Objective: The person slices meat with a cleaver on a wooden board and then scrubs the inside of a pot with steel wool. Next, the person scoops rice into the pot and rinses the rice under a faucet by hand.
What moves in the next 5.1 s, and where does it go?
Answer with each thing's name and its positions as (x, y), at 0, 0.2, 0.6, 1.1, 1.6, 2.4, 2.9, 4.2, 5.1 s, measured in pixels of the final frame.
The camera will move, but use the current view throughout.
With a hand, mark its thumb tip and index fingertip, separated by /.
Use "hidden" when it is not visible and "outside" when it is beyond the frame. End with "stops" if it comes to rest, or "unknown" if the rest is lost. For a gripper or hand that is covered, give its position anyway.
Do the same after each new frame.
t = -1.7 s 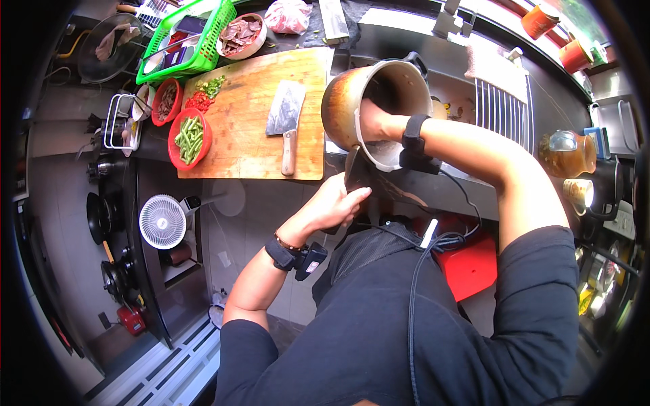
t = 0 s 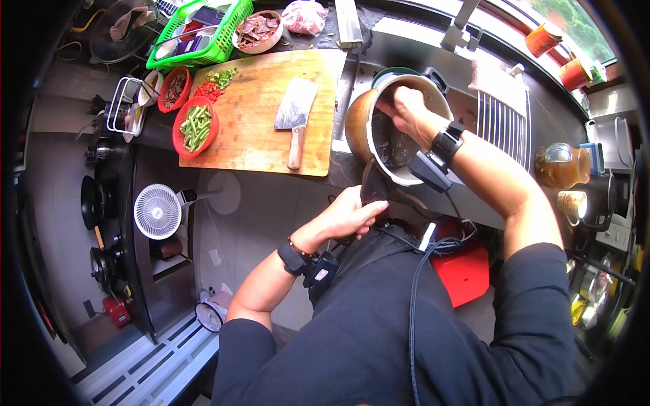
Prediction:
metal pressure cooker pot with black handle: (398, 128) (393, 125) (398, 121) (404, 123) (384, 112) (392, 115) (387, 113) (394, 33) (286, 93)
steel wool scrubber: (387, 97) (383, 98) (376, 100) (395, 120) (386, 143) hidden hidden (337, 173) hidden
left hand: (387, 202)/(378, 209) (382, 201)/(370, 206) (382, 194)/(368, 196) (388, 195)/(375, 196) (377, 182)/(366, 185) (378, 188)/(368, 189) (376, 186)/(368, 190) (316, 86)/(314, 70) (299, 187)/(304, 196)
right hand: (392, 85)/(384, 81) (358, 141)/(360, 143) (383, 119)/(381, 115) (403, 124)/(401, 124) (397, 149)/(397, 151) (354, 114)/(351, 102) (363, 136)/(359, 137) (351, 180)/(356, 168) (351, 207)/(342, 178)

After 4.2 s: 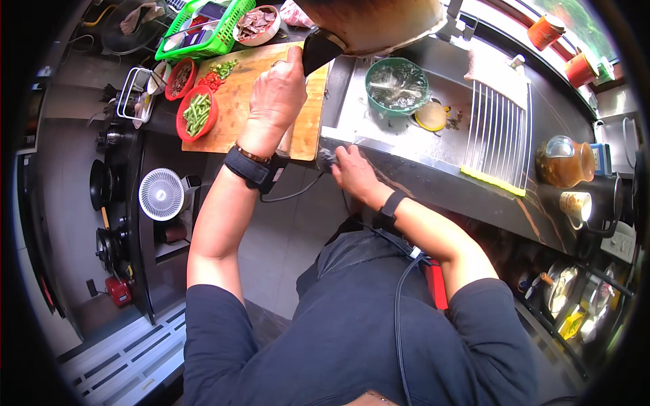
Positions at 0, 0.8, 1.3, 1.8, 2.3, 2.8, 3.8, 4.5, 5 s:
metal pressure cooker pot with black handle: (371, 20) (261, 79) (189, 216) (226, 306) (212, 309) (173, 277) (170, 245) (178, 233) (179, 233)
left hand: (297, 73)/(295, 59) (270, 163)/(277, 173) (220, 267)/(232, 273) (244, 310)/(249, 316) (227, 314)/(233, 316) (184, 282)/(189, 286) (177, 248)/(181, 251) (188, 238)/(191, 241) (188, 235)/(192, 238)
right hand: (338, 166)/(344, 155) (337, 192)/(329, 164) (405, 137)/(410, 113) (370, 48)/(372, 33) (222, 216)/(219, 216) (177, 243)/(179, 244) (176, 206)/(173, 202) (164, 191)/(162, 188) (162, 190)/(162, 188)

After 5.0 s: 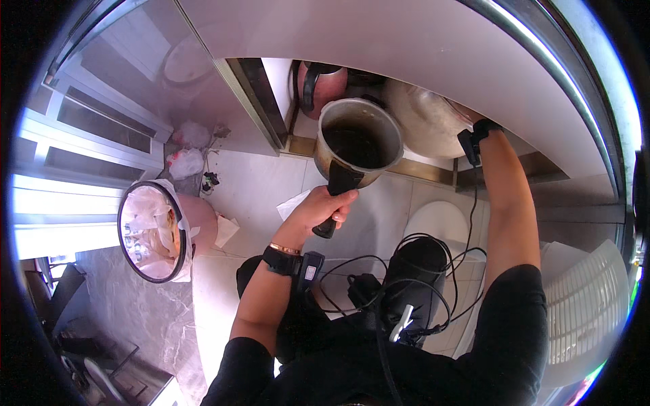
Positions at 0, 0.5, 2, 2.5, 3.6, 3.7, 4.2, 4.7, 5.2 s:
right hand: (458, 84)/(459, 79) (456, 84)/(457, 80) (458, 98)/(457, 95) (417, 105)/(418, 99) (449, 92)/(451, 90) (451, 93)/(454, 91) (474, 89)/(477, 88) (413, 126)/(414, 121) (465, 93)/(468, 90)

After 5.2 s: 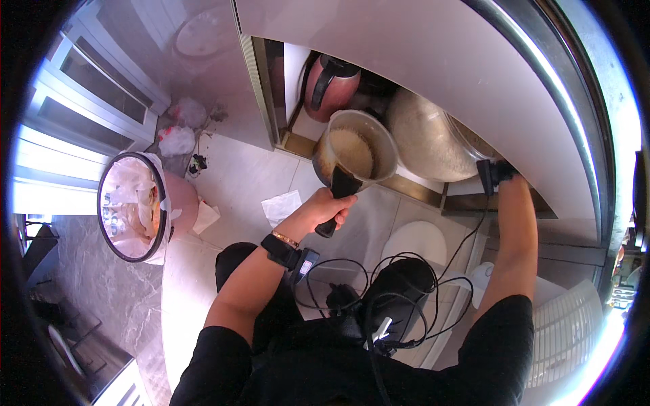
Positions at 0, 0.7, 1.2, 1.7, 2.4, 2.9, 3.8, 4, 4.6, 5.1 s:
metal pressure cooker pot with black handle: (356, 150) (359, 150) (357, 149) (355, 149) (351, 148) (354, 147) (354, 190) (371, 264) outside hidden
left hand: (359, 198)/(347, 208) (358, 201)/(348, 210) (358, 198)/(347, 207) (358, 198)/(346, 206) (355, 195)/(343, 203) (355, 195)/(343, 203) (324, 285)/(306, 297) (301, 380)/(275, 387) unknown
right hand: (469, 120)/(473, 118) (452, 123)/(455, 122) (463, 124)/(466, 123) (476, 118)/(481, 118) (469, 118)/(473, 111) (469, 119)/(467, 118) (339, 204)/(338, 204) (310, 300)/(308, 285) unknown

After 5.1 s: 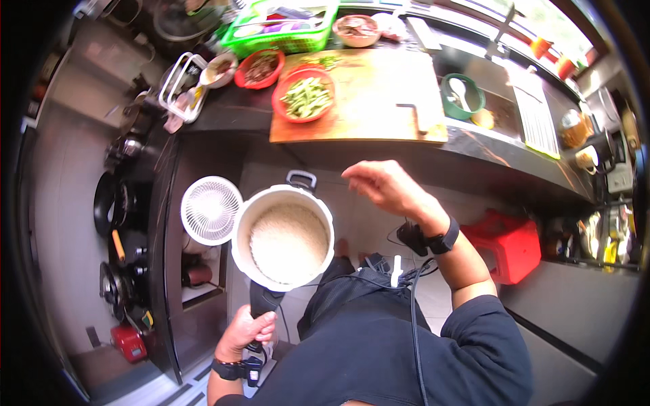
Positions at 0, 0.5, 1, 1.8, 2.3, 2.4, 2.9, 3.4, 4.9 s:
metal pressure cooker pot with black handle: (283, 239) (385, 107) (416, 91) (451, 90) (448, 88) (448, 87) (467, 81) (493, 70) (495, 60)
green plastic basin: (461, 96) (461, 96) (464, 93) (473, 91) (489, 95) (493, 85) (501, 106) (508, 112) (508, 112)
faucet lever handle: hidden (505, 53) (505, 53) (505, 53) (505, 53) (505, 53) (505, 53) (508, 53) (520, 30)
left hand: (275, 314)/(275, 320) (362, 183)/(352, 190) (417, 148)/(407, 158) (478, 149)/(474, 161) (469, 148)/(465, 161) (468, 146)/(462, 160) (480, 138)/(473, 147) (502, 117)/(496, 123) (508, 95)/(504, 101)
right hand: (357, 182)/(349, 175) (501, 135)/(496, 130) (459, 110)/(457, 107) (466, 100)/(469, 104) (499, 101)/(494, 98) (510, 99)/(504, 95) (486, 122)/(488, 122) (510, 70)/(511, 58) (474, 75)/(466, 66)

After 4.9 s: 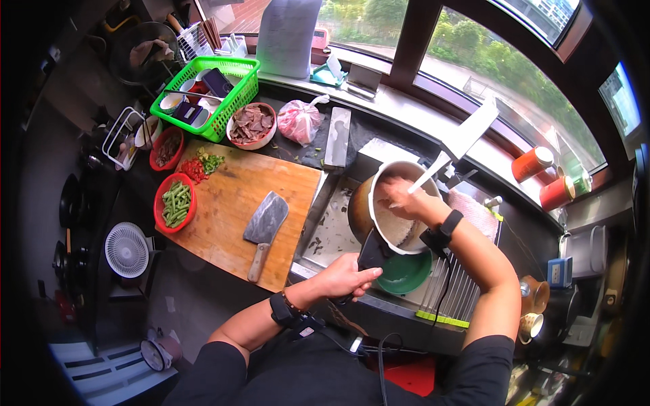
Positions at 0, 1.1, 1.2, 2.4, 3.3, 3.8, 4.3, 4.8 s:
metal pressure cooker pot with black handle: (396, 208) (385, 197) (386, 197) (389, 205) (390, 210) (376, 232) (332, 282) (319, 287)
faucet lever handle: (448, 173) (448, 173) (448, 173) (448, 173) (464, 181) (463, 167) (451, 181) (451, 181)
left hand: (384, 269)/(371, 276) (375, 258)/(363, 263) (374, 257)/(364, 263) (384, 260)/(371, 267) (384, 259)/(374, 268) (359, 290)/(348, 297) (301, 335)/(290, 338) (302, 339)/(294, 340)
right hand: (386, 204)/(380, 189) (394, 183)/(386, 186) (395, 182)/(387, 184) (408, 183)/(395, 179) (463, 183)/(471, 175) (457, 178)/(460, 166) (335, 299)/(325, 294) (339, 276)/(356, 277)

